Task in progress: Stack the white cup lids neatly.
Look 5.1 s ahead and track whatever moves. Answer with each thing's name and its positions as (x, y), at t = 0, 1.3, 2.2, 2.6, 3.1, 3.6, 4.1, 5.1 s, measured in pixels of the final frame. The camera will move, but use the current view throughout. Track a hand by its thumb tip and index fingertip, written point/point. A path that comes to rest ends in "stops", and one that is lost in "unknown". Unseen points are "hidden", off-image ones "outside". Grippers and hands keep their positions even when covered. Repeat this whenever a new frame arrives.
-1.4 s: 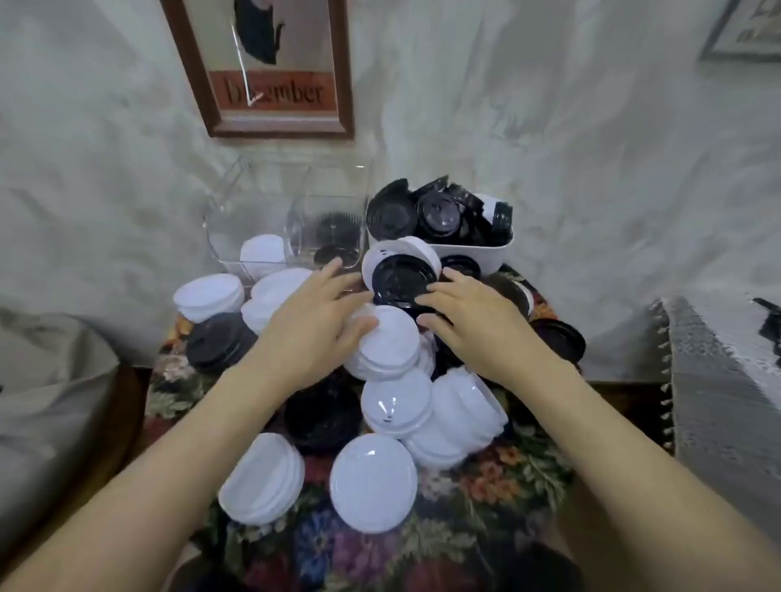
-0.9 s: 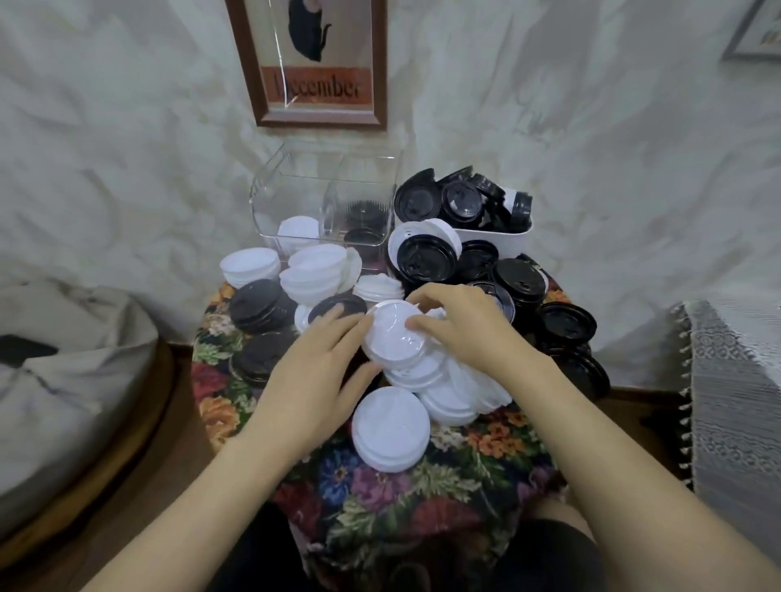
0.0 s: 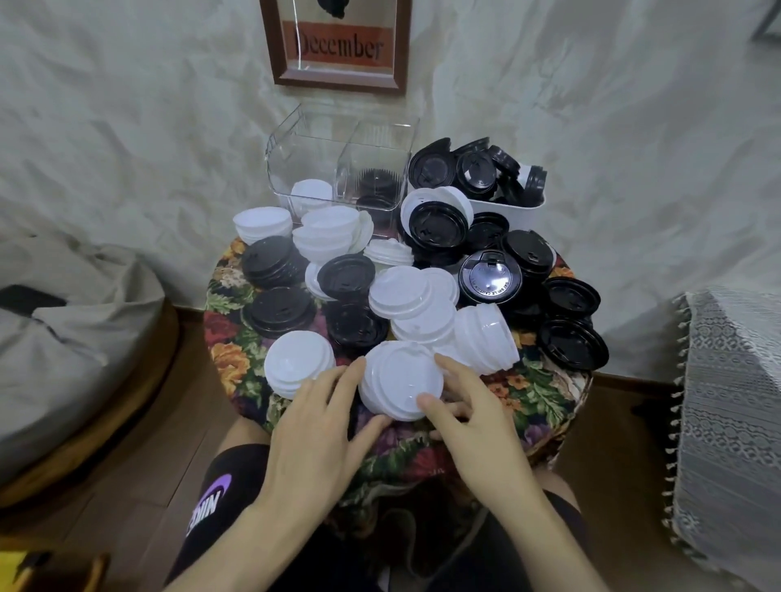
main stack of white cup lids: (393, 388) (396, 415) (407, 411) (409, 409) (410, 409) (409, 394) (411, 398) (407, 413)
small bunch of white lids: (405, 376) (443, 397) (416, 393) (410, 398) (412, 396) hidden hidden hidden
nested bunch of white lids: (486, 338) (486, 338) (486, 338) (486, 338) (486, 338) (485, 338) (472, 318) (411, 392)
left hand: (386, 416)/(360, 363) (398, 448)/(376, 379) (409, 441)/(383, 355) (404, 442)/(375, 344) (407, 441)/(398, 360) (426, 434)/(411, 349) (421, 446)/(408, 343) (408, 453)/(389, 353)
right hand: (418, 395)/(424, 356) (463, 389)/(441, 383) (415, 409)/(430, 361) (401, 441)/(416, 356) (419, 434)/(430, 358) (502, 353)/(513, 330) (468, 353)/(483, 299) (401, 440)/(414, 364)

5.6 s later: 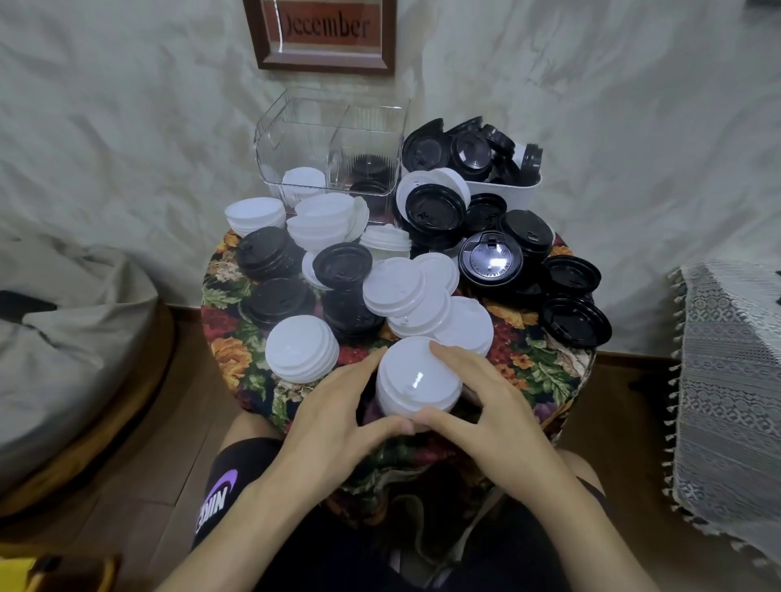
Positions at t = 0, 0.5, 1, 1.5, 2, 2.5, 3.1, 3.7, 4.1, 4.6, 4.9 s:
main stack of white cup lids: (417, 393) (414, 395) (414, 393) (416, 395) (413, 392) (416, 393) (418, 388) (420, 387) (421, 384) (428, 375) (431, 377)
nested bunch of white lids: (420, 372) (448, 370) (449, 352) (454, 360) (447, 343) (446, 368) (420, 375) (423, 374) (424, 373) hidden hidden
few nested white lids: (463, 327) (463, 327) (463, 327) (463, 327) (463, 327) (463, 327) (463, 327) (463, 327) (463, 327) (479, 316) (509, 307)
left hand: (419, 425)/(402, 341) (417, 421)/(411, 357) (424, 426)/(406, 339) (437, 420)/(422, 341) (431, 420)/(413, 337) (444, 420)/(413, 347) (425, 430)/(411, 338) (437, 417)/(427, 336) (444, 421)/(430, 339) (449, 417)/(418, 322) (451, 421)/(420, 328)
right hand: (416, 413)/(430, 339) (450, 409)/(457, 345) (460, 393)/(463, 341) (464, 403)/(466, 347) (446, 387)/(455, 333) (447, 409)/(453, 349) (422, 416)/(419, 360) (438, 401)/(441, 344) (447, 389)/(442, 347) (468, 349)/(479, 301) (495, 339)/(509, 296)

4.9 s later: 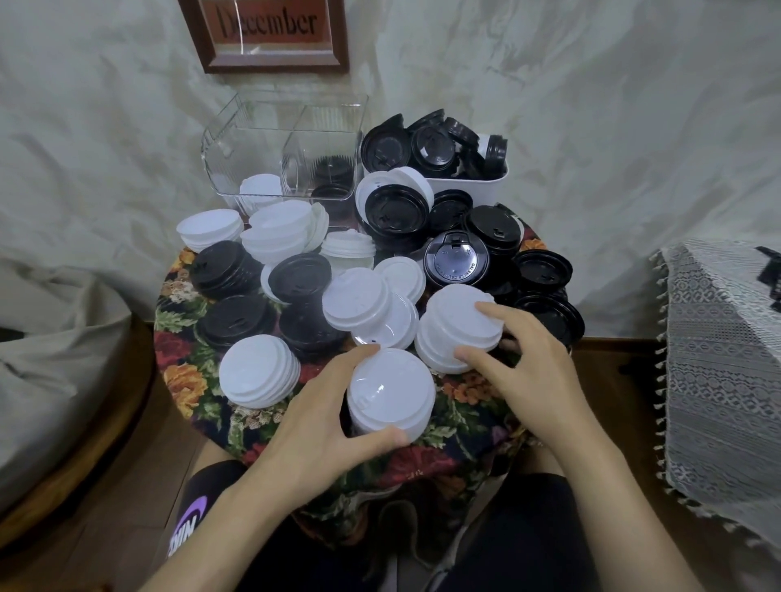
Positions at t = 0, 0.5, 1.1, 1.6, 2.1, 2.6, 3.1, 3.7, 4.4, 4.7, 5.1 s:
few nested white lids: (465, 317) (389, 380) (408, 369) (386, 386) hidden hidden hidden hidden hidden hidden hidden
white lids with tab: hidden (448, 331) (448, 331) (448, 331) (450, 335) (434, 349) (396, 372) (396, 376) (386, 377) stops
left hand: (411, 443)/(379, 342) (412, 451)/(378, 343) (409, 451)/(379, 337) (413, 442)/(394, 342) (407, 434)/(385, 341) (409, 440)/(392, 340) (416, 437)/(392, 338) (408, 441)/(375, 349) (404, 440)/(369, 328) (408, 440)/(380, 333) (411, 434)/(389, 337)
right hand: (457, 349)/(472, 301) (396, 429)/(401, 364) (409, 408)/(429, 324) (405, 400)/(404, 346) (441, 363)/(458, 303) (429, 387)/(444, 318) (397, 420)/(404, 341) (394, 420)/(420, 343) (411, 408)/(395, 335) (401, 405)/(396, 337) (404, 395)/(398, 339)

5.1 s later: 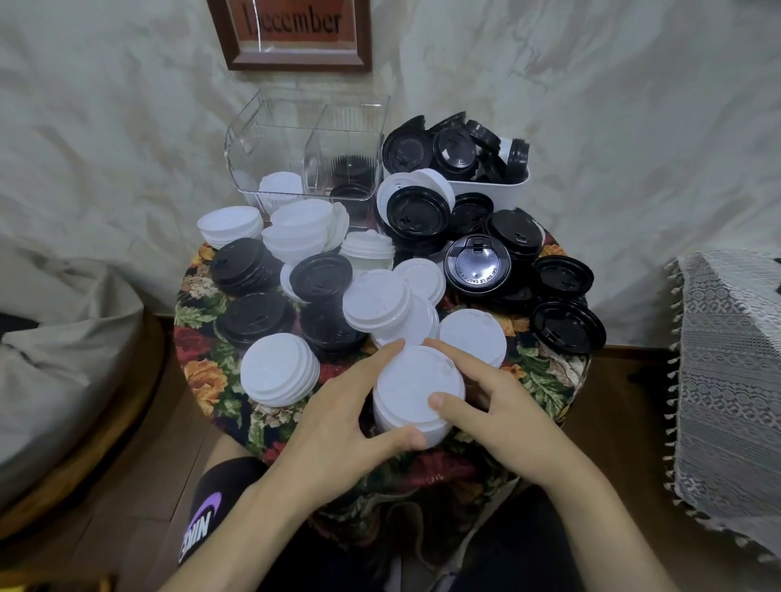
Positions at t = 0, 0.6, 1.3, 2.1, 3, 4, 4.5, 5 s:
white cup lid: (472, 337) (472, 337) (470, 337) (495, 321) (422, 378) (422, 373) (427, 374) (431, 374)
left hand: (438, 439)/(417, 340) (432, 435)/(405, 336) (430, 436)/(406, 341) (435, 437)/(406, 335) (433, 448)/(404, 340) (435, 440)/(406, 341) (428, 433)/(403, 345) (424, 427)/(400, 329)
right hand: (429, 398)/(421, 342) (434, 385)/(426, 341) (470, 352)/(465, 334) (493, 345)/(501, 314) (427, 415)/(429, 341) (433, 417)/(434, 335) (433, 414)/(438, 336) (439, 412)/(447, 343)

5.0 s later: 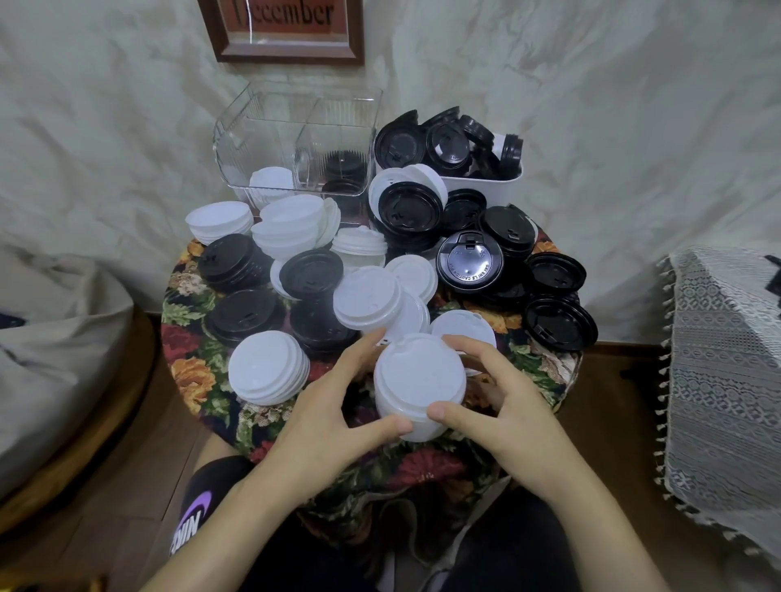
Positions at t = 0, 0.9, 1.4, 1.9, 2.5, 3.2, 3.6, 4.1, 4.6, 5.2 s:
main stack of white cup lids: (419, 389) (413, 386) (414, 390) (413, 387) (410, 392) (415, 391) (413, 388) (413, 387) (390, 381) (389, 381)
white cup lid: (464, 334) (479, 326) (428, 363) (416, 366) (449, 354) (422, 367) (417, 371) (417, 372) (390, 365) hidden
left hand: (414, 426)/(391, 327) (422, 425)/(398, 338) (427, 433)/(401, 335) (422, 426)/(401, 332) (418, 432)/(392, 329) (403, 392)/(393, 330) (383, 372)/(384, 325) (421, 428)/(393, 322) (396, 416)/(373, 328) (400, 418)/(384, 330)
right hand: (429, 411)/(438, 340) (470, 346)/(480, 316) (416, 411)/(424, 329) (426, 400)/(426, 325) (446, 386)/(449, 320) (427, 406)/(430, 343) (423, 410)/(433, 330) (425, 418)/(430, 335) (399, 405)/(413, 330) (429, 325)/(427, 302)

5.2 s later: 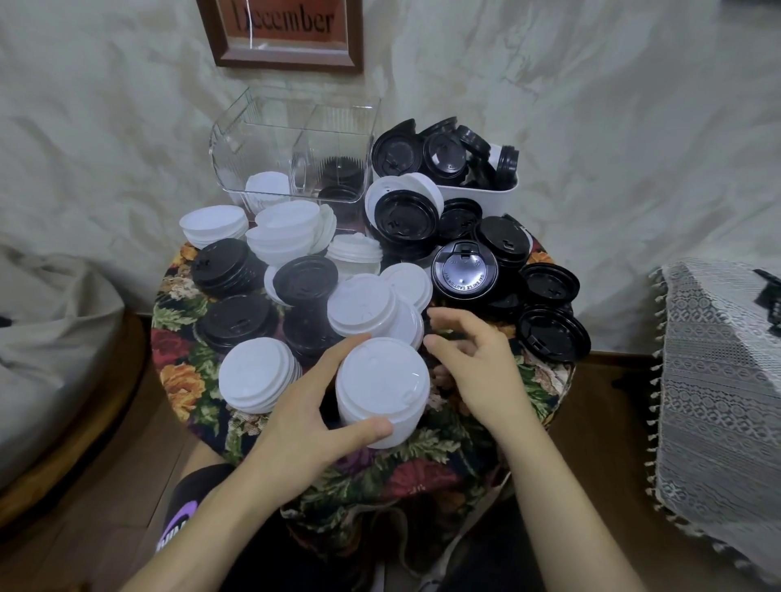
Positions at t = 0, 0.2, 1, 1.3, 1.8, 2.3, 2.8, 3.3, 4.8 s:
main stack of white cup lids: (382, 392) (382, 391) (398, 394) (398, 394) (397, 395) stops
white sip lid: (400, 326) (401, 322) (447, 347) (445, 342) (424, 320) (424, 322) (439, 350) (402, 373) (396, 376)
left hand: (392, 430)/(378, 340) (392, 428)/(376, 340) (408, 433)/(394, 339) (406, 437)/(393, 341) (409, 436)/(392, 340) (406, 437)/(388, 339) (410, 439)/(394, 339) (406, 437)/(384, 331) (394, 425)/(371, 329)
right hand: (423, 334)/(422, 312) (398, 328)/(408, 307) (451, 361)/(456, 333) (442, 365)/(452, 330) (447, 346)/(446, 320) (437, 335)/(435, 322) (446, 348)/(450, 315) (412, 420)/(435, 360) (432, 382)/(415, 342)

